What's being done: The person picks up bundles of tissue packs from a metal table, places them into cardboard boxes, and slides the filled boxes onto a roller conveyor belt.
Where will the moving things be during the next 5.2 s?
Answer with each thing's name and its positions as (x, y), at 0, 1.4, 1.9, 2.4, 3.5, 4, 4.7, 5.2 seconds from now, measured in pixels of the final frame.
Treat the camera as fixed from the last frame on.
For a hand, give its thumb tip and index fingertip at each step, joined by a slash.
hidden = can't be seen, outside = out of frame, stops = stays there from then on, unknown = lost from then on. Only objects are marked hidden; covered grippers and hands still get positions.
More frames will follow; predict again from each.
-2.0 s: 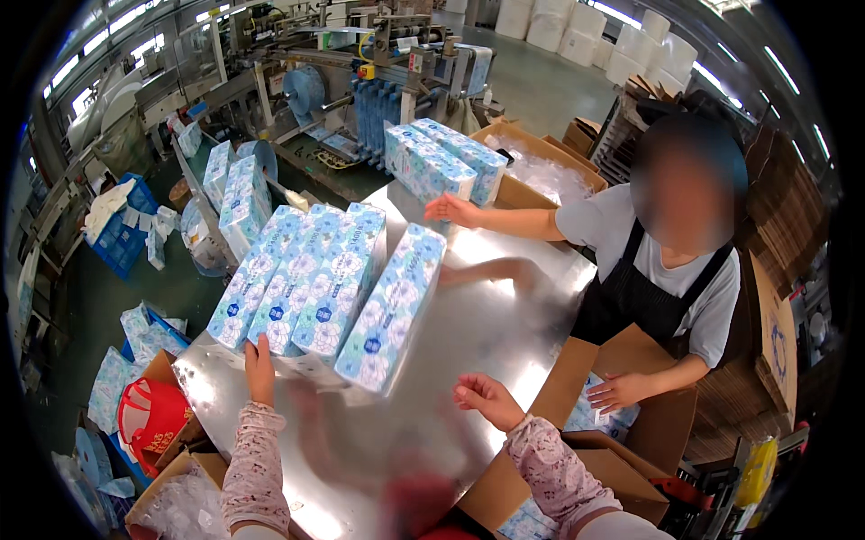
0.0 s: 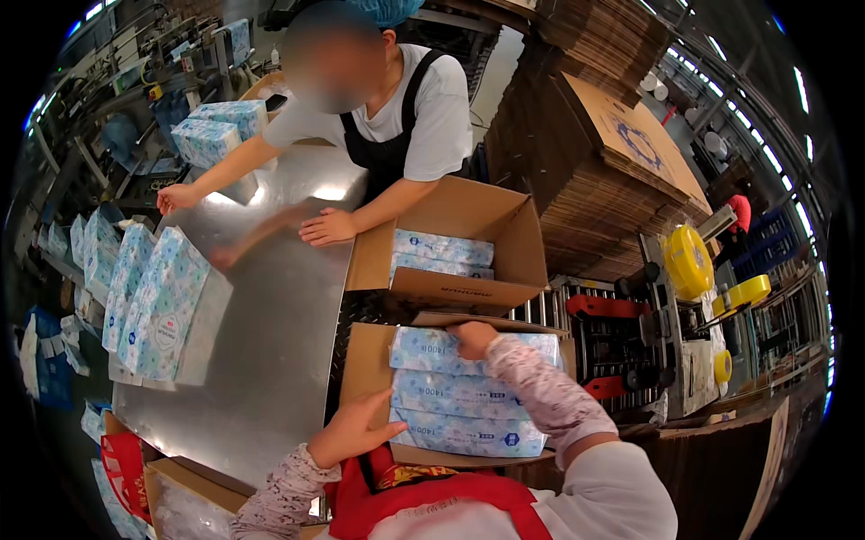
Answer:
cardboard box: (457, 391) (448, 378) (469, 369) (470, 377) (584, 334) (605, 329) (635, 338) (635, 338)
bundle of tissue packs: (470, 394) (505, 360) (505, 360) hidden hidden hidden hidden hidden
left hand: (405, 430)/(390, 393) (339, 373)/(328, 374) (430, 398)/(430, 360) (414, 371)/(392, 342) (521, 328)/(505, 317) (546, 324)/(526, 315) (371, 410)/(370, 407) (362, 394)/(369, 385)
right hand: (463, 349)/(452, 328) (526, 361)/(518, 375) (483, 363)/(482, 349) (487, 402)/(499, 385) (537, 346)/(551, 330) (565, 360)/(574, 350) (768, 427)/(776, 422) (754, 447)/(762, 438)

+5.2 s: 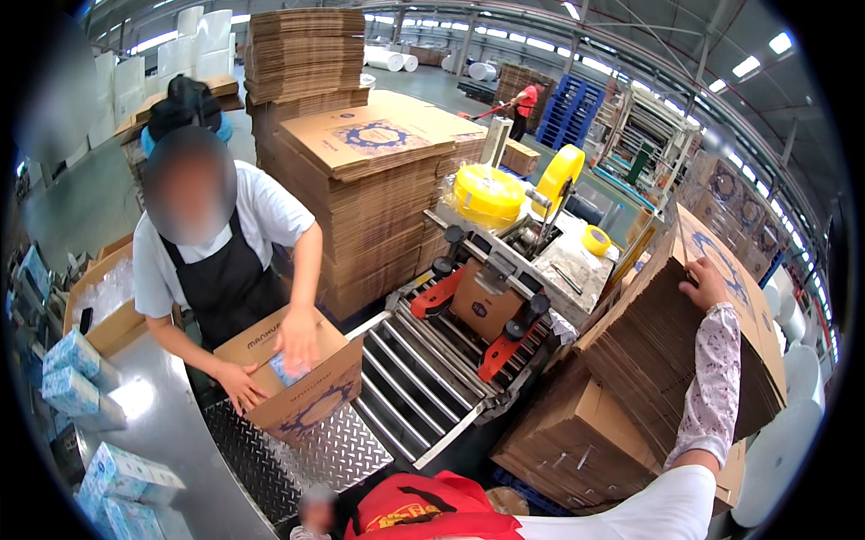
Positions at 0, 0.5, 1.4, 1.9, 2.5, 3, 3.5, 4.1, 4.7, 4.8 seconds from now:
cardboard box: (723, 283) (696, 317) (350, 496) (292, 470) (341, 438) (349, 444) (342, 430) (327, 415) (330, 434) (341, 427)
left hand: (330, 505)/(328, 495) (311, 474)/(307, 468) (294, 533)/(291, 522) (250, 455)/(214, 439) (260, 481)/(243, 435) (346, 477)/(321, 434) (278, 445)/(247, 428) (246, 471)/(247, 468) (291, 465)/(258, 439) (289, 472)/(270, 450)
right hand: (689, 283)/(690, 270) (642, 285)/(643, 270) (426, 433)/(405, 386) (374, 517)/(384, 502) (413, 392)/(430, 390) (306, 369)/(310, 372) (371, 405)/(361, 396) (439, 391)/(438, 399) (375, 420)/(372, 387) (410, 389)/(411, 355)

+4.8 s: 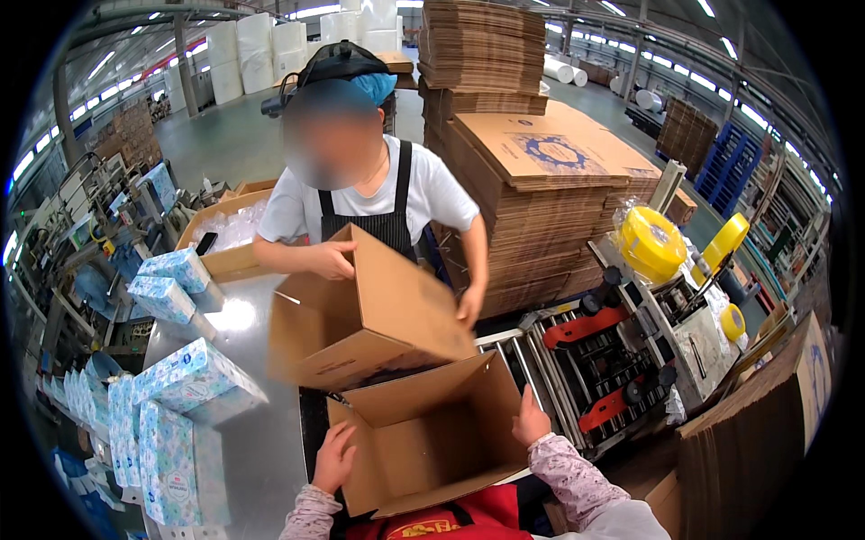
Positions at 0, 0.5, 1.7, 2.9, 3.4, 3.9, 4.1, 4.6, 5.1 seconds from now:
cardboard box: (430, 435) (451, 447) (397, 459) stops
bundle of tissue packs: (153, 448) (153, 448) (140, 464) (177, 492) (294, 481) (419, 469) (433, 459) (404, 459) (390, 472)
left hand: (355, 454)/(347, 429) (392, 482)/(357, 465) (157, 467)/(129, 456) outside/(205, 527) outside (410, 504)/(389, 453) (421, 501)/(409, 445) (368, 499)/(362, 470) outside
right hand: (509, 417)/(525, 387) (527, 425)/(522, 411) (204, 479)/(211, 463) (270, 481)/(235, 457) (426, 450)/(362, 380) (428, 446)/(408, 414) (487, 497)/(460, 447) (447, 476)/(429, 450) (311, 507)/(302, 499)

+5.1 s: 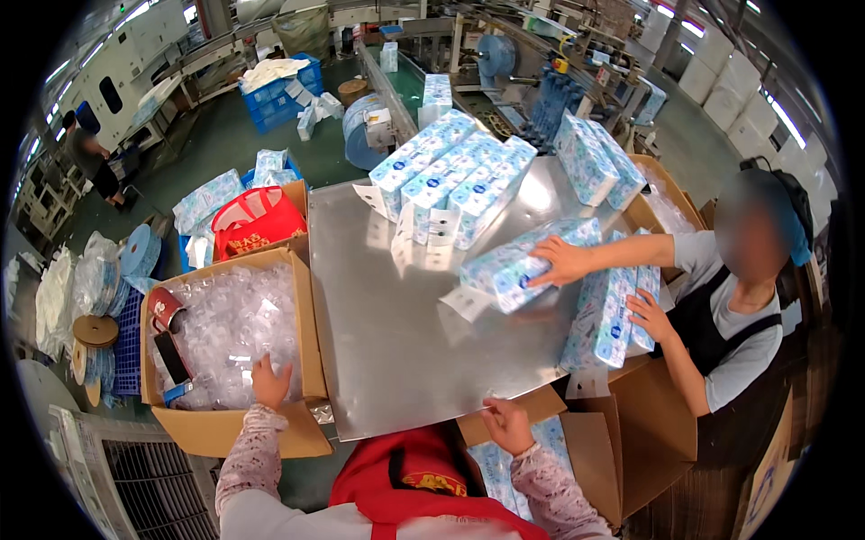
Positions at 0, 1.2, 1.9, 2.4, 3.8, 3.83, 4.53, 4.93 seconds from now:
cardboard box: (541, 459) (541, 459) (541, 459) (541, 459) (541, 459) (541, 459) (550, 499) (555, 500)
single tissue pack: (527, 263) (511, 340) (509, 473) hidden hidden hidden hidden hidden
bundle of tissue packs: (453, 173) (453, 173) (453, 173) (453, 173) (558, 405) (575, 429) (551, 507) (539, 503)
left hand: (290, 365)/(274, 352) (384, 327)/(389, 331) (550, 494)/(561, 472) (386, 184)/(374, 174) (536, 347)/(534, 314) (560, 398)/(564, 356) (543, 412)/(545, 384) (479, 512)/(506, 503)
right hand: (483, 414)/(487, 401) (520, 342)/(553, 309) (485, 500)/(500, 479) (495, 385)/(505, 369) (571, 470)/(560, 454) (579, 494)/(568, 479) outside/(582, 539) (538, 522)/(548, 525)

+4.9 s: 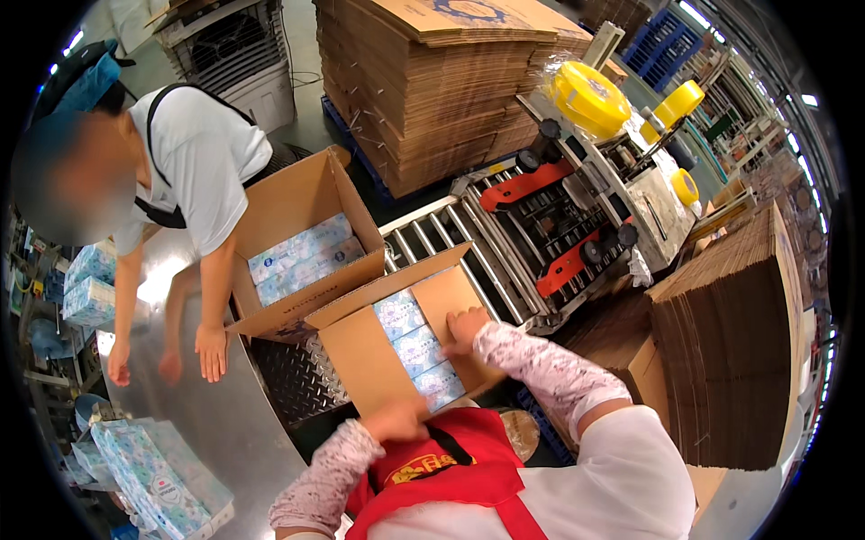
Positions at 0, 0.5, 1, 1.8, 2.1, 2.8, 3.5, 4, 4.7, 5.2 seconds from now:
cardboard box: (406, 344) (418, 338) (413, 352) (420, 329) (418, 335) (413, 331) (526, 215) (538, 227) stops
left hand: (424, 430)/(416, 392) (354, 371)/(328, 359) (327, 405)/(325, 407) (392, 368)/(380, 380) (395, 369)/(380, 380) (392, 370)/(379, 379) (461, 262)/(449, 273) (443, 345)/(442, 357) (390, 413)/(390, 417) (361, 417)/(364, 424)
right hand: (440, 347)/(448, 323) (454, 328)/(464, 305) (435, 307)/(440, 291) (461, 260)/(460, 249) (464, 262)/(465, 252) (462, 260)/(464, 255) (517, 229)/(523, 210) (488, 338)/(488, 330) (477, 363)/(467, 362) (506, 358)/(499, 355)

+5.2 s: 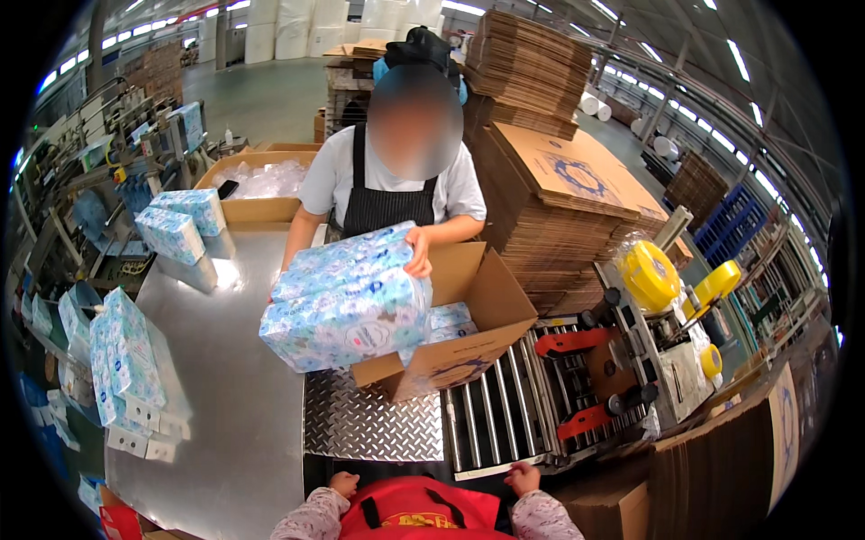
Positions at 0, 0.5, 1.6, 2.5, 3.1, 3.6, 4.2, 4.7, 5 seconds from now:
cardboard box: hidden (786, 438) (768, 423) (376, 428) (444, 457) (465, 422) (421, 429) (467, 411) (477, 412)
left hand: (358, 475)/(357, 483) (366, 454)/(359, 460) (399, 433)/(395, 430) (292, 400)/(272, 381) (342, 408)/(325, 362) (413, 475)/(422, 428) (347, 393)/(329, 370) (346, 415)/(361, 414) (408, 412)/(388, 387)
right hand: (516, 471)/(511, 467) (695, 427)/(696, 421) (696, 409)/(702, 400) (496, 471)/(495, 463) (496, 449)/(504, 452) (470, 361)/(469, 357) (522, 390)/(519, 390) (563, 412)/(553, 417) (451, 457)/(447, 440)

